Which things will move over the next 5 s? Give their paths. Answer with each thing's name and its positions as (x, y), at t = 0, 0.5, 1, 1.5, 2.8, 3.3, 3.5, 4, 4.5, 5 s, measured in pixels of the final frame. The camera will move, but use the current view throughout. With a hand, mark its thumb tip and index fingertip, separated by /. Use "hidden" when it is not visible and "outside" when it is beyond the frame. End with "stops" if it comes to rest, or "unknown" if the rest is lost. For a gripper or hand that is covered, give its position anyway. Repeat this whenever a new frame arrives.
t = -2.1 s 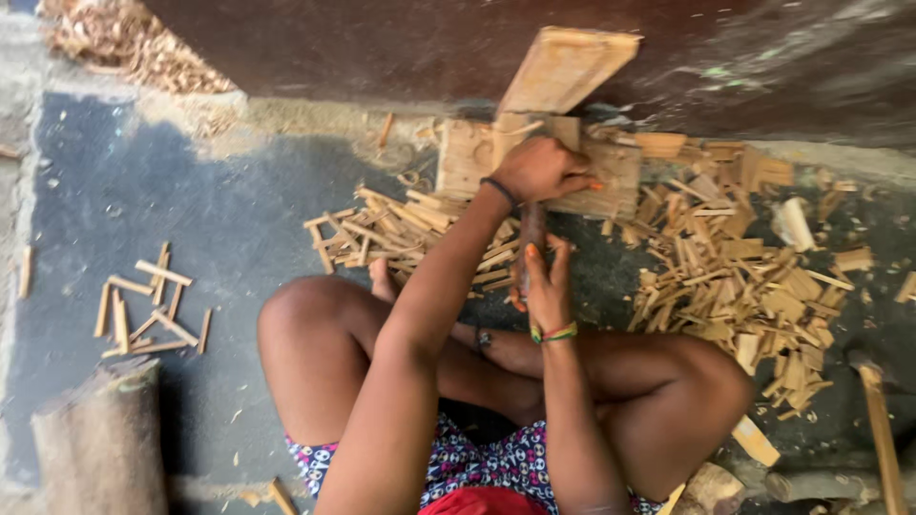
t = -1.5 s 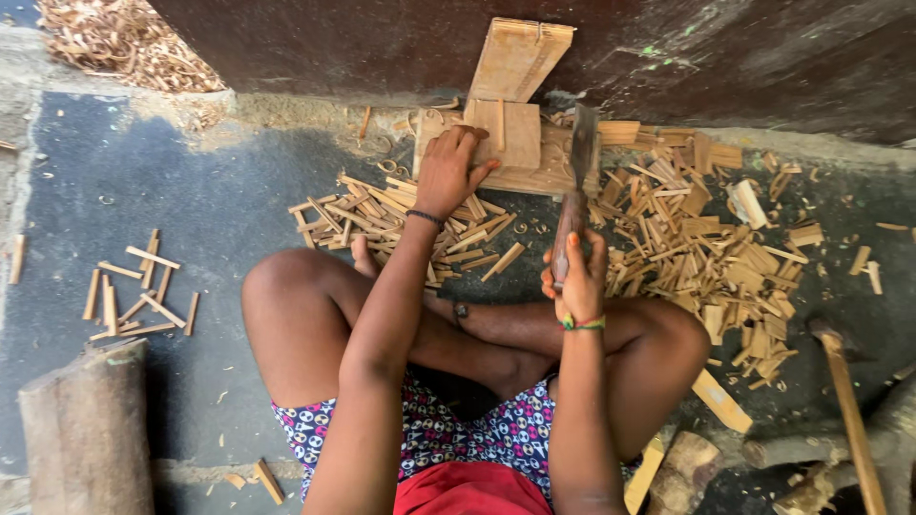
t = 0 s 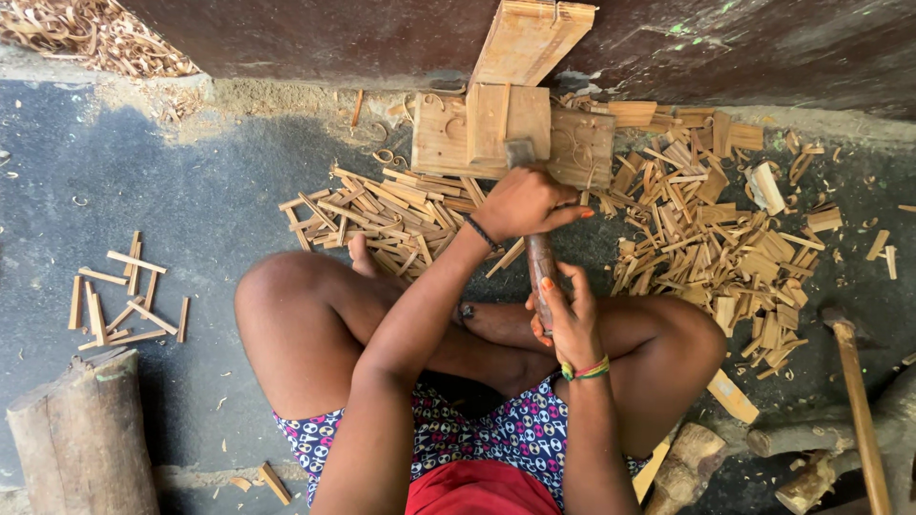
wide chisel with wooden handle: (537, 235) (528, 222) (521, 190) (514, 178) (552, 216) (553, 222) (553, 227) (534, 227) (525, 216) (519, 208)
left hand: (587, 215)/(566, 206) (572, 193)/(558, 192) (567, 162)/(552, 159) (561, 148)/(555, 142) (495, 153)/(492, 115) (497, 142)/(482, 111) (532, 152)/(513, 105) (578, 205)/(562, 203) (568, 191)/(549, 189) (562, 183)/(552, 177)
right hand: (546, 280)/(546, 267) (534, 268)/(539, 260) (525, 236)/(531, 229) (512, 219)/(519, 215) (541, 263)/(552, 254) (546, 268)/(553, 258) (552, 272)/(557, 257) (547, 269)/(552, 236) (538, 260)/(542, 227) (525, 254)/(535, 220)

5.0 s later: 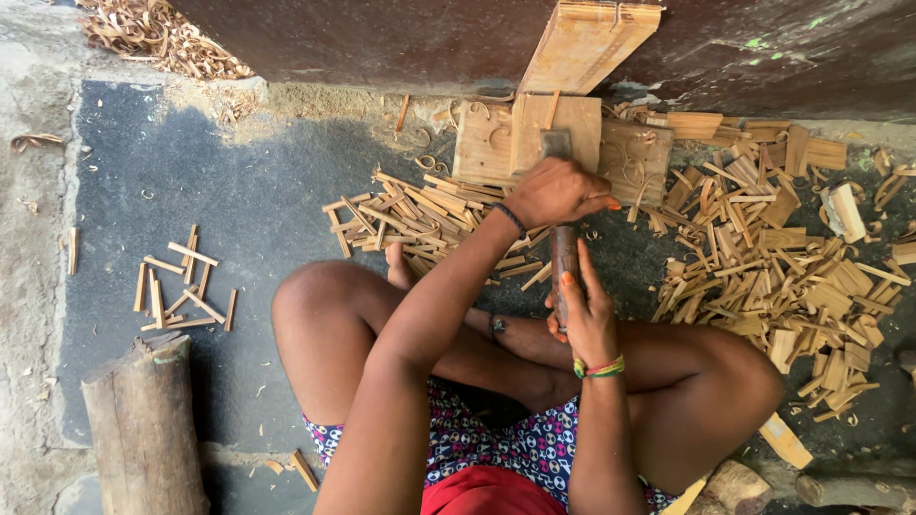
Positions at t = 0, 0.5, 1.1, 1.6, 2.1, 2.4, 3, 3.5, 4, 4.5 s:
wide chisel with wooden handle: (563, 227) (562, 205) (562, 192) (702, 223) (706, 295) (656, 298) (677, 311) (683, 292) (690, 277) (689, 279)
thin wooden stick: (552, 113) (552, 113) (552, 113) (552, 113) (493, 112) (216, 230) (198, 279) stops
left hand: (610, 205)/(600, 198) (616, 185)/(607, 178) (615, 164)/(605, 156) (549, 161)/(518, 122) (484, 148)/(475, 140) (205, 288)/(187, 291) (360, 354)/(316, 304) (462, 273)/(453, 254) (426, 183)/(433, 174) (437, 205)/(426, 202)
right hand: (565, 276)/(578, 241) (564, 251)/(583, 218) (562, 231)/(575, 201) (685, 276)/(704, 245) (688, 342)/(709, 315) (643, 344)/(666, 316) (658, 356)/(684, 332) (663, 339)/(690, 314) (672, 326)/(695, 300) (669, 329)/(691, 302)

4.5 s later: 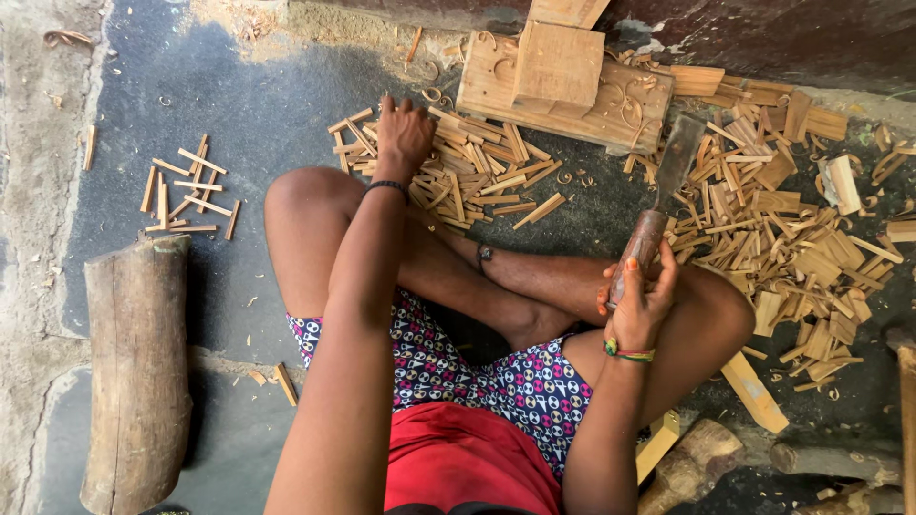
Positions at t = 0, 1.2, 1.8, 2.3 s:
wide chisel with wooden handle: (655, 213) (644, 222) (644, 219) (636, 222)
left hand: (428, 139)/(419, 138) (536, 82)/(522, 80) (553, 104)/(539, 64) (552, 97)/(546, 53)
right hand: (631, 260)/(658, 239) (616, 266)/(646, 247) (614, 264)/(646, 247) (607, 269)/(640, 250)

